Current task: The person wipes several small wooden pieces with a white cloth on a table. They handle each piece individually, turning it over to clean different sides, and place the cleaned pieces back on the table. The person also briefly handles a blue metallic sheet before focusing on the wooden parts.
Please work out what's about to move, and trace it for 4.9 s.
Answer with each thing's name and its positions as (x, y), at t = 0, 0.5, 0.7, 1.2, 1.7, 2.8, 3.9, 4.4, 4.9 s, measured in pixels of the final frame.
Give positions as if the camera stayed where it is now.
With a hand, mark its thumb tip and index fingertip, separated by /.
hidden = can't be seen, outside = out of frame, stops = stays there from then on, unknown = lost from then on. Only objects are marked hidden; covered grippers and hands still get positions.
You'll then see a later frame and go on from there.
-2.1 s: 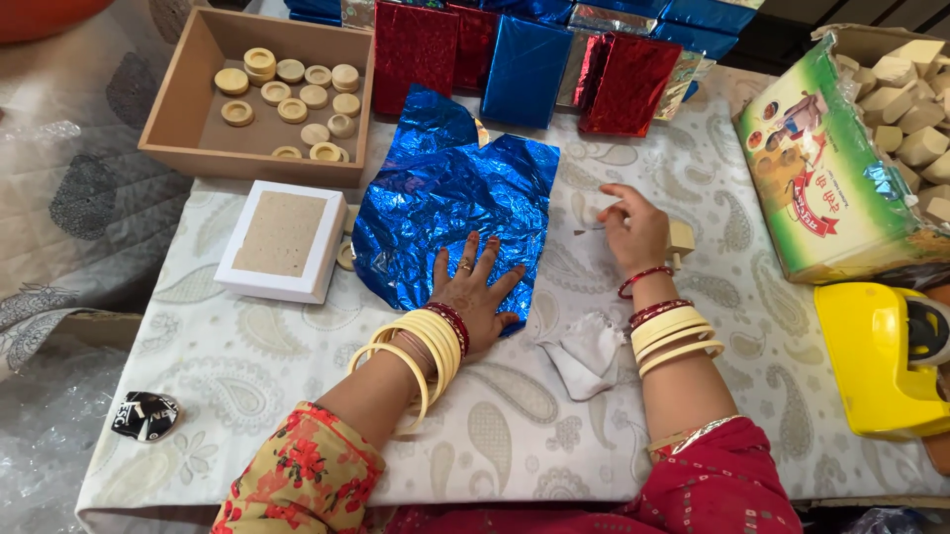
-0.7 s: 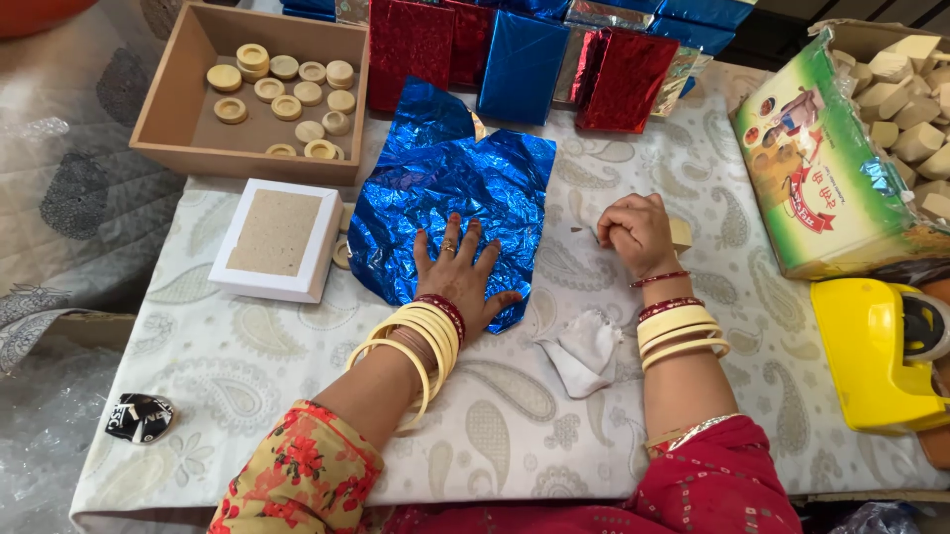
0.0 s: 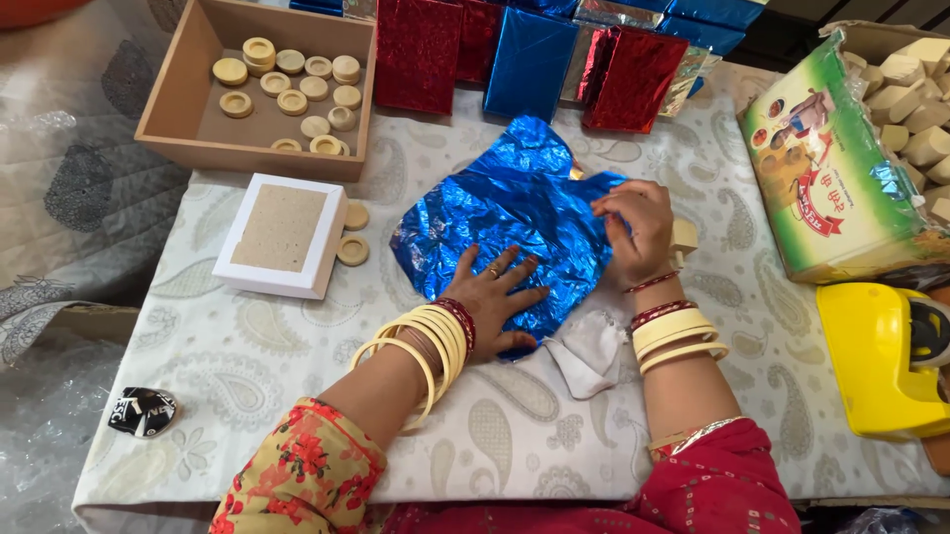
blue metallic foil sheet: (508, 230) (522, 225) (529, 226) (553, 201) (554, 204) (552, 204) (547, 211) (544, 216) (537, 213)
left hand: (533, 344)/(545, 287) (485, 331)/(478, 229) (489, 293)/(474, 213) (478, 306)/(470, 222) (450, 275)/(476, 233) (461, 270)/(474, 235) (461, 243)/(467, 238) (453, 238)/(458, 208) (484, 264)/(432, 187)
right hand: (604, 217)/(596, 212) (568, 229)/(584, 185) (563, 230)/(571, 180) (541, 240)/(545, 194) (494, 312)/(484, 291) (481, 269)/(487, 265) (490, 315)/(493, 304) (515, 253)/(515, 224) (524, 261)/(535, 206)

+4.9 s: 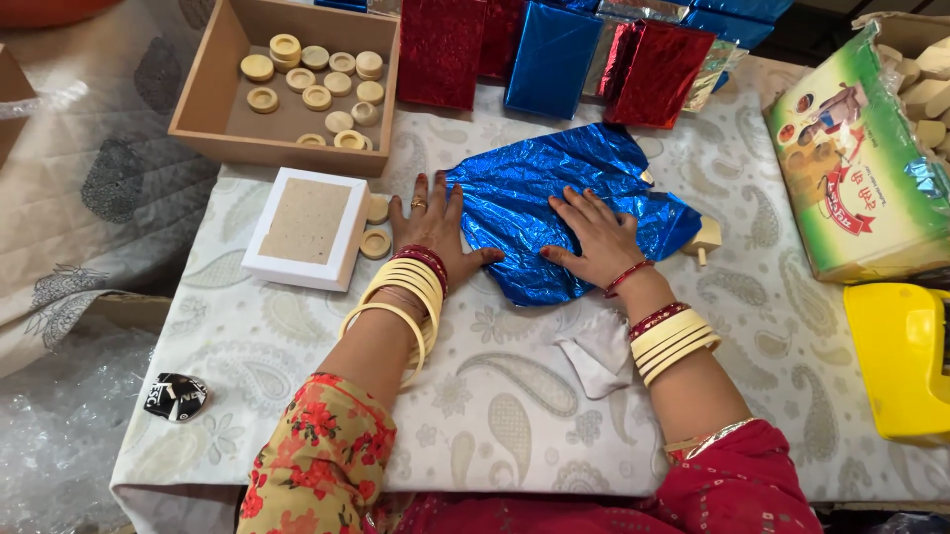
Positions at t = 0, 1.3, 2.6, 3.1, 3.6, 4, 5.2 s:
blue metallic foil sheet: (558, 208) (575, 217) (777, 206) (722, 193) (742, 195) stops
wooden block with peg: (707, 234) (719, 239) (741, 205) stops
left hand: (504, 258)/(453, 180) (506, 269)/(462, 186) (500, 246)/(469, 190) (494, 246)/(467, 193) (490, 238)/(466, 190) (499, 228)/(476, 180) (512, 232)/(487, 186)
right hand: (543, 256)/(555, 201) (706, 230)/(739, 208) (728, 214)/(756, 186) (813, 192)/(852, 171) (902, 146)/(928, 125) (837, 131)/(860, 107) unknown

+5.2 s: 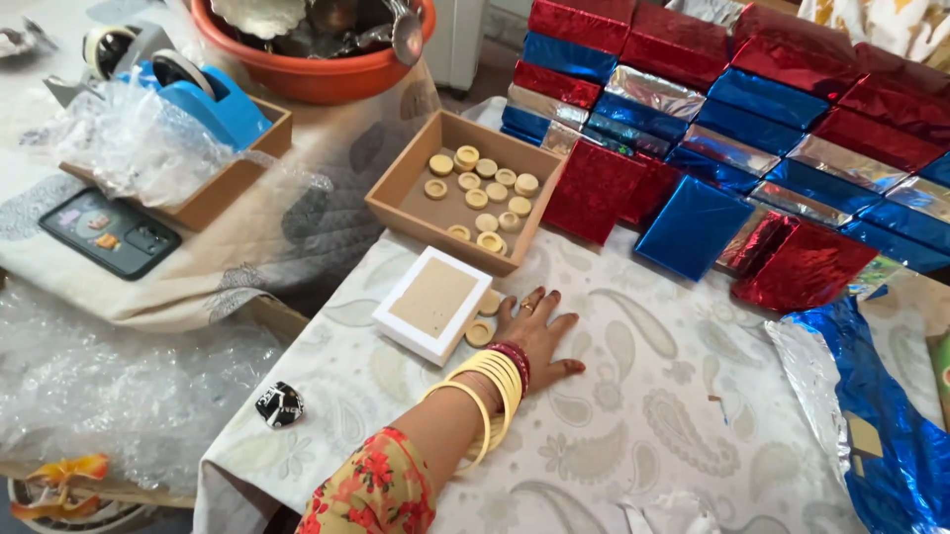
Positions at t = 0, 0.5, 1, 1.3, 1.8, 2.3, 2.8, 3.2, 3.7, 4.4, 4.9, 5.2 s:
white cloth: (671, 518) (671, 518) (671, 518) (671, 518) (671, 518) (671, 518) (671, 518) (624, 455) (586, 347) (593, 346) (589, 351) (603, 344)
wooden block with peg: hidden hidden hidden outside (781, 365) (595, 351) (583, 344) (593, 356) (574, 354) (584, 361) (582, 363) (599, 363)
wooden block with peg: hidden hidden hidden hidden hidden (627, 375) (694, 383) stops
left hand: (583, 367)/(572, 314) (583, 363)/(573, 313) (585, 363)/(574, 314) (585, 364)/(575, 316) (610, 400)/(623, 340) (582, 372)/(597, 336) (573, 363)/(582, 320) (587, 378)/(593, 334) (565, 354)/(578, 330) (569, 356)/(564, 348) (567, 357)/(570, 335) (564, 353)/(578, 336)

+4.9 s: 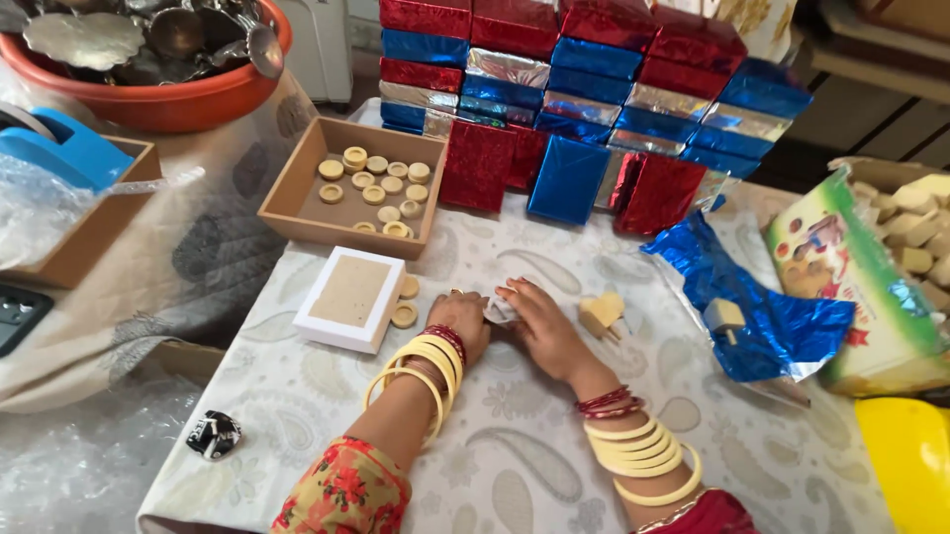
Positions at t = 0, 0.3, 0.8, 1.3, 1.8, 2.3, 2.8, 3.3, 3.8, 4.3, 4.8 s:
white cloth: (499, 310) (513, 302) (512, 308) (502, 302) (499, 293) (502, 325) (499, 309) (523, 291) (553, 287) (529, 287) (537, 289)
wooden block with peg: (500, 326) (515, 322) (513, 327) (509, 314) (508, 309) (511, 340) (510, 323) (522, 306) (527, 294) (535, 315) (541, 306)
left hand: (486, 324)/(485, 305) (482, 321)/(492, 303) (492, 317)/(496, 311) (475, 284)/(469, 275) (550, 326)/(544, 308) (416, 327)/(413, 309) (522, 312)/(517, 287) (506, 297)/(514, 277) (518, 309)/(505, 296) (532, 300)/(525, 314) (534, 306)/(526, 308)
right hand: (525, 316)/(513, 289) (532, 313)/(520, 295) (535, 322)/(521, 295) (511, 318)/(511, 279) (511, 313)/(499, 285) (519, 319)/(504, 297) (528, 314)/(508, 292) (532, 302)/(532, 265) (562, 297)/(547, 277) (543, 284)/(533, 285) (549, 278)/(557, 286)

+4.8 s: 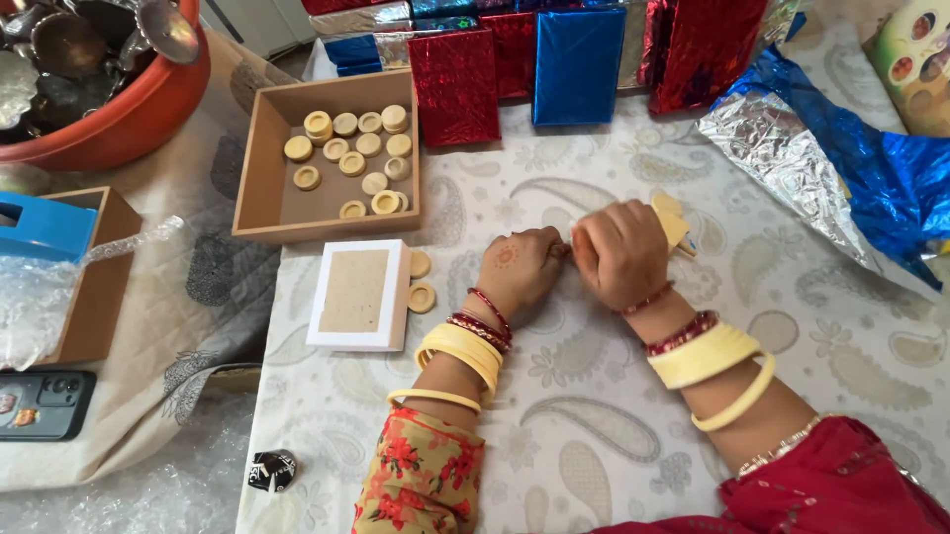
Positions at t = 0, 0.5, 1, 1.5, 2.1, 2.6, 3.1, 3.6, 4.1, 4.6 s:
white cloth: (564, 230) (574, 230) (588, 216) (598, 212) (615, 203) (601, 215) (603, 199) (567, 230) (549, 239) (592, 241)
wooden block with peg: (572, 252) (576, 254) (561, 246) (574, 230) (574, 222) (565, 229) (577, 228) (557, 246) (539, 248) (564, 228)
left hand: (563, 251)/(556, 253) (557, 240)/(550, 245) (546, 227)/(537, 235) (570, 245)/(546, 199) (586, 234)/(556, 206) (555, 207)/(554, 203) (574, 244)/(583, 213) (547, 210)/(553, 219) (537, 214)/(551, 212) (571, 224)/(550, 221)
right hand: (574, 223)/(586, 229) (571, 228)/(570, 211) (592, 220)/(592, 207) (584, 216)/(567, 215) (602, 203)/(595, 197) (584, 217)/(580, 214) (592, 213)/(581, 199) (581, 228)/(573, 208) (565, 251)/(559, 233) (581, 216)/(573, 215)

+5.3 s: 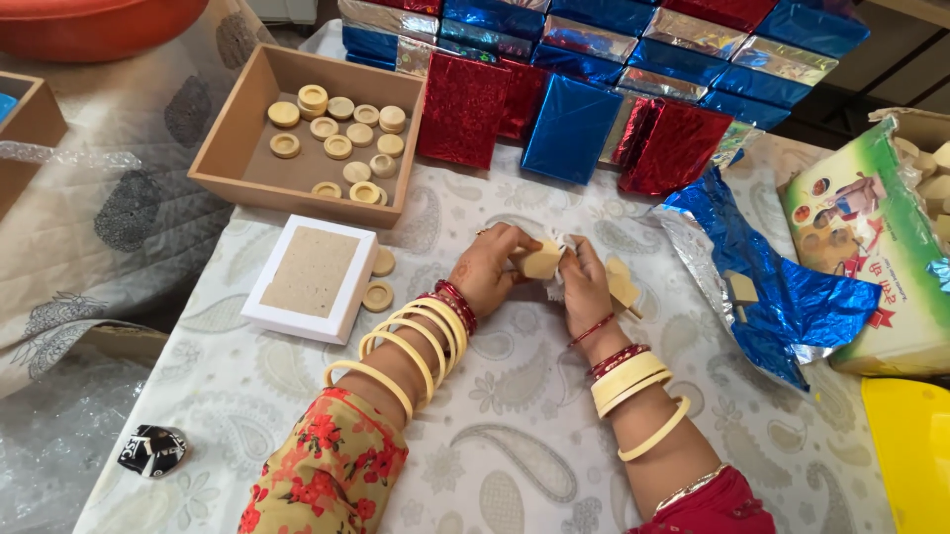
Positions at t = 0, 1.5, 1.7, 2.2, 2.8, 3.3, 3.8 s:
white cloth: (563, 255) (568, 243) (559, 241) (563, 236) stops
left hand: (521, 275)/(534, 242) (534, 264)/(535, 236) (519, 234)/(517, 240) (525, 240)/(518, 226) (516, 230)/(517, 245) (520, 233)/(516, 231) (526, 241)/(525, 238)

